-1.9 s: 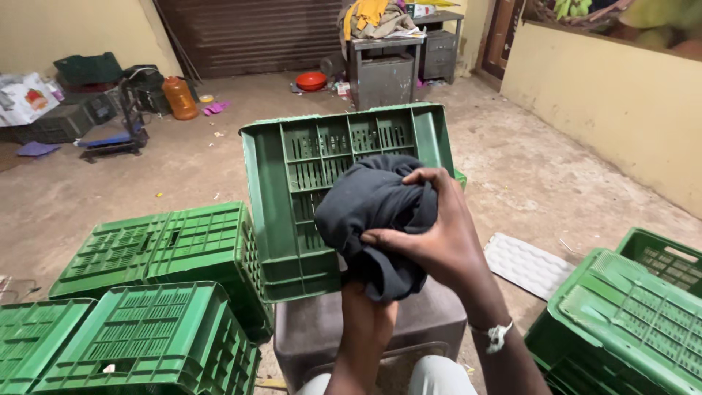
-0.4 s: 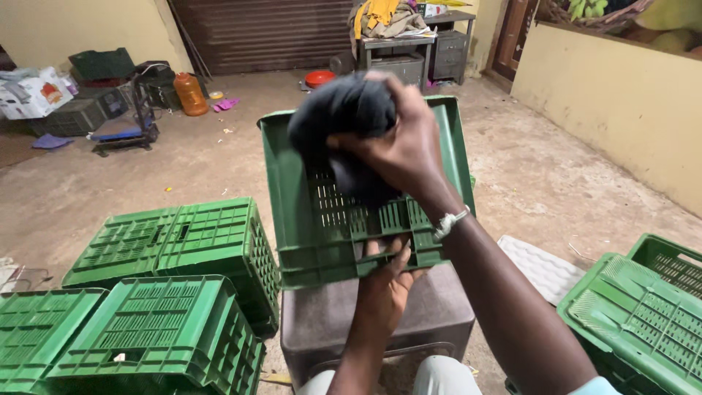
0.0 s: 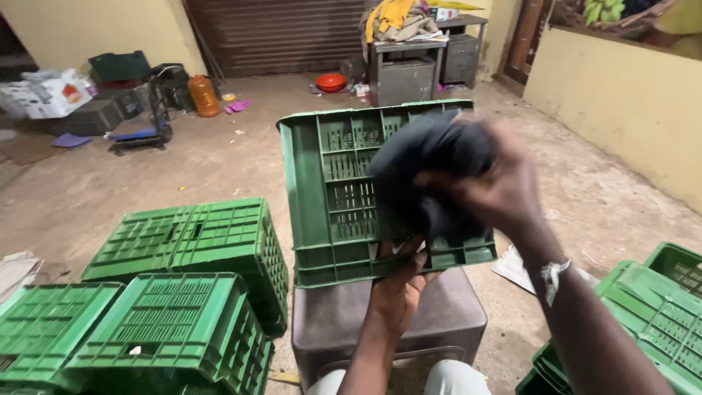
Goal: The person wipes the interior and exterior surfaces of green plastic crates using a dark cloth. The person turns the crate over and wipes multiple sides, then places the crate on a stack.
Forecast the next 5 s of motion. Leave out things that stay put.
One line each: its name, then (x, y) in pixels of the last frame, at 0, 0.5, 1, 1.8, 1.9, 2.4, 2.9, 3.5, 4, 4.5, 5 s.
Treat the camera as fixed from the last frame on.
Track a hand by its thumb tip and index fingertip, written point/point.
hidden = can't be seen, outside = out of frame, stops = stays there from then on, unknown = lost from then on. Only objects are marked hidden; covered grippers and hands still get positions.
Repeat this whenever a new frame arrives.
dark cloth: (426, 170) (439, 183) outside outside (656, 273) (434, 263) (418, 314) (378, 302) (406, 299) (538, 251) (540, 224)
dark green plastic crate: (382, 192) (418, 177) (668, 159) outside outside (494, 211) stops
bright green plastic crate: (170, 335) (170, 335) (170, 335) (170, 335) (170, 335) (170, 335) (170, 335) (162, 301) (128, 259) (346, 261) (370, 240)
left hand: (412, 257)/(404, 226) (433, 265)/(426, 231) (572, 288)/(600, 286) (622, 323)/(629, 331) (563, 311)/(571, 314) (298, 291)/(299, 285) (185, 340)/(187, 344) (123, 353)/(127, 355) (127, 351)/(136, 341) (240, 329)/(266, 303) (272, 300)/(287, 293)
right hand: (423, 182)/(449, 122) (428, 221)/(475, 175) (666, 219)/outside (696, 273)/outside (645, 268)/outside (432, 272)/(452, 244) (412, 310)/(435, 288) (372, 301)/(393, 276) (413, 281)/(424, 270) (562, 243)/(541, 223) (565, 219)/(542, 197)

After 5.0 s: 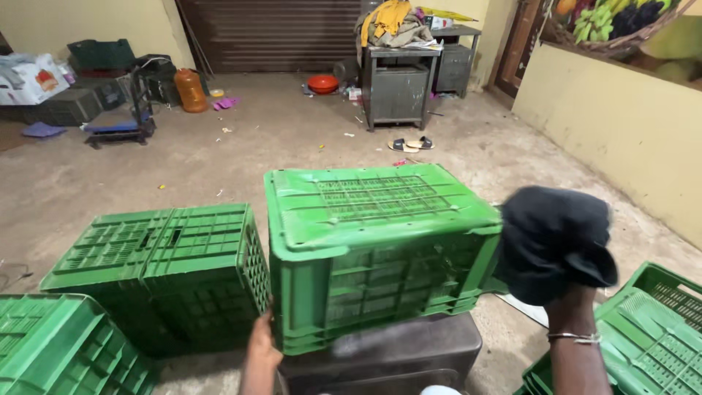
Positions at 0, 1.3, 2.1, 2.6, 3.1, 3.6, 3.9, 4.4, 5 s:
dark cloth: (554, 244) (351, 221) (338, 218) (337, 215) (337, 214) (341, 224) (329, 223) (331, 233) (340, 229)
bright green plastic crate: (378, 252) (424, 267) (402, 256) stops
left hand: (268, 307)/(283, 301) (313, 233)/(297, 245) (280, 224)/(272, 240) (308, 229)/(301, 199) (318, 231)/(303, 205) (319, 234)/(292, 203) (315, 237)/(297, 201) (318, 241)/(307, 208) (309, 239)/(313, 215)
right hand: (582, 240)/(556, 216) (347, 218)/(370, 193) (334, 202)/(366, 164) (330, 263)/(319, 194) (340, 221)/(326, 186) (390, 268)/(371, 190) (372, 227)/(360, 176) (325, 211)/(329, 198) (325, 226)/(341, 199)

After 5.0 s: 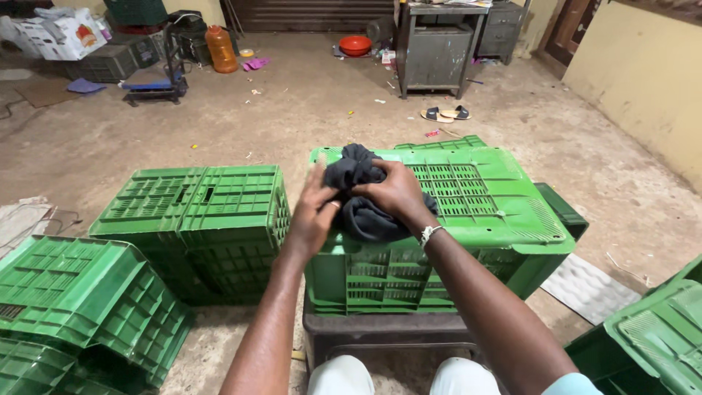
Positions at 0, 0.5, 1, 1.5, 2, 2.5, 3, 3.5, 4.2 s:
dark cloth: (367, 195) (372, 205) (444, 199) (342, 217) (481, 205) (368, 208) (497, 194) (381, 200) (528, 205)
bright green plastic crate: (434, 228) (434, 228) (429, 233) (429, 229) (418, 228) (434, 231) (422, 229) (431, 226) (422, 228)
left hand: (336, 203)/(340, 178) (335, 214)/(349, 201) (320, 190)/(302, 178) (280, 177)/(297, 186) (305, 190)/(295, 191) (322, 186)/(309, 188) (314, 192)/(305, 178) (286, 166)/(296, 174) (331, 190)/(306, 180)
right hand: (353, 191)/(370, 164) (334, 191)/(370, 165) (432, 194)/(431, 164) (354, 213)/(343, 185) (478, 198)/(467, 172) (374, 202)/(365, 179) (499, 185)/(492, 163) (383, 197)/(372, 172) (535, 202)/(528, 178)

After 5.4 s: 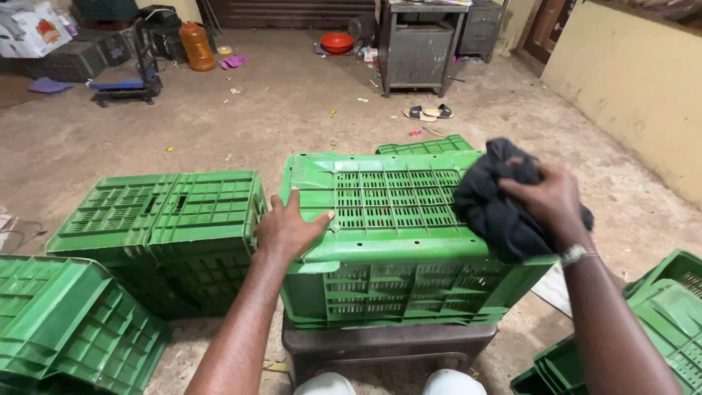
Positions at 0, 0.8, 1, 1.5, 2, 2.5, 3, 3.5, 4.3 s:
dark cloth: (510, 203) (528, 223) (515, 202) (473, 156) (353, 151) (359, 149) (487, 155) (362, 143) (328, 193)
left hand: (331, 216)/(290, 187) (329, 210)/(290, 185) (330, 213)/(293, 186) (329, 215)/(292, 188) (328, 209)/(295, 184) (326, 207)/(295, 184) (320, 208)/(289, 186) (297, 178)/(260, 180) (278, 177)/(236, 166)
right hand: (504, 184)/(515, 165) (529, 206)/(548, 185) (512, 182)/(530, 167) (469, 138)/(491, 128) (349, 142)/(356, 124) (354, 139)/(364, 122) (492, 136)/(501, 128) (361, 126)/(366, 116) (320, 176)/(319, 167)

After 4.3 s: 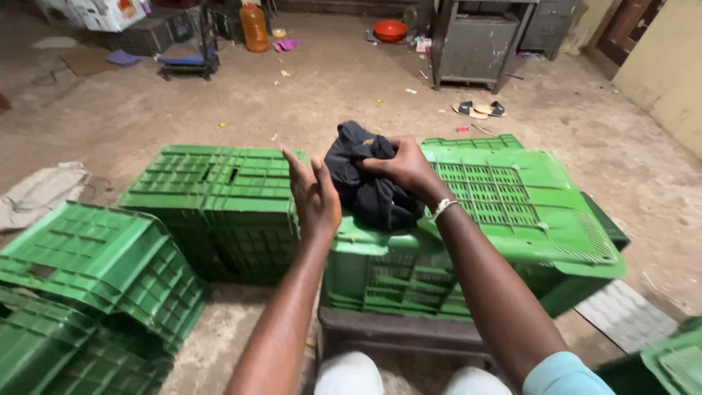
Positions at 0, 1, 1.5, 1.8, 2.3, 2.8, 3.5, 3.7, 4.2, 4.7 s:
dark cloth: (371, 179) (403, 203) (567, 191) (488, 179) (386, 171) (498, 160) (395, 149) (400, 155) (414, 173) (443, 186)
bright green plastic crate: (463, 236) (456, 229) (449, 227) (446, 226) (452, 230) (450, 231) (460, 227) (459, 231) (454, 244) (452, 236)
left hand: (326, 159)/(285, 147) (342, 186)/(338, 176) (341, 188)/(338, 179) (341, 189)/(340, 179) (338, 188)/(334, 179) (342, 189)/(338, 180) (338, 186)/(327, 167) (340, 186)/(325, 166) (346, 192)/(328, 172) (435, 188)/(415, 141)
right hand: (365, 161)/(363, 153) (415, 197)/(402, 176) (580, 177)/(577, 157) (493, 172)/(488, 153) (388, 162)/(385, 141) (506, 143)/(508, 130) (384, 135)/(393, 118) (382, 147)/(395, 126) (409, 165)/(413, 149) (480, 245)/(458, 152)

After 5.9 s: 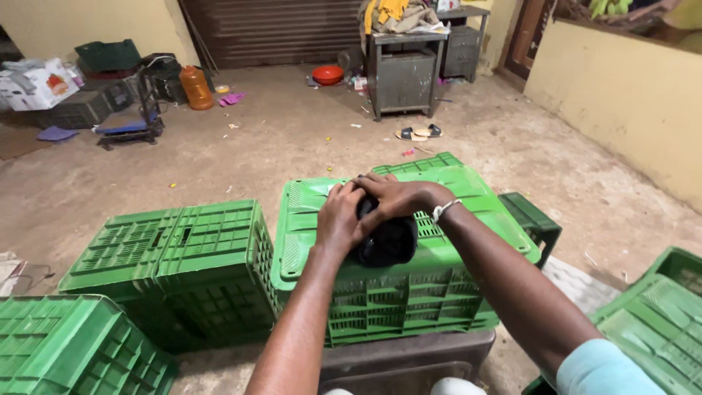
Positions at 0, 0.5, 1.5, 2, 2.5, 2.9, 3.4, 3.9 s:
dark cloth: (382, 227) (369, 225) (445, 193) (325, 209) (421, 222) (271, 278) (459, 272) (501, 211)
bright green plastic crate: (400, 255) (400, 255) (394, 248) (396, 250) (383, 251) (409, 265) (377, 272) (395, 261)
left hand: (368, 214)/(365, 191) (341, 201)/(352, 206) (307, 225)/(304, 215) (287, 208)/(269, 189) (273, 197)/(266, 192) (232, 213)/(263, 218) (305, 233)/(267, 231) (321, 235)/(277, 223)
right hand: (366, 237)/(351, 181) (364, 256)/(346, 189) (435, 193)/(452, 164) (324, 220)/(332, 185) (423, 243)/(429, 206) (291, 326)/(277, 286) (457, 291)/(466, 251) (494, 204)/(518, 176)

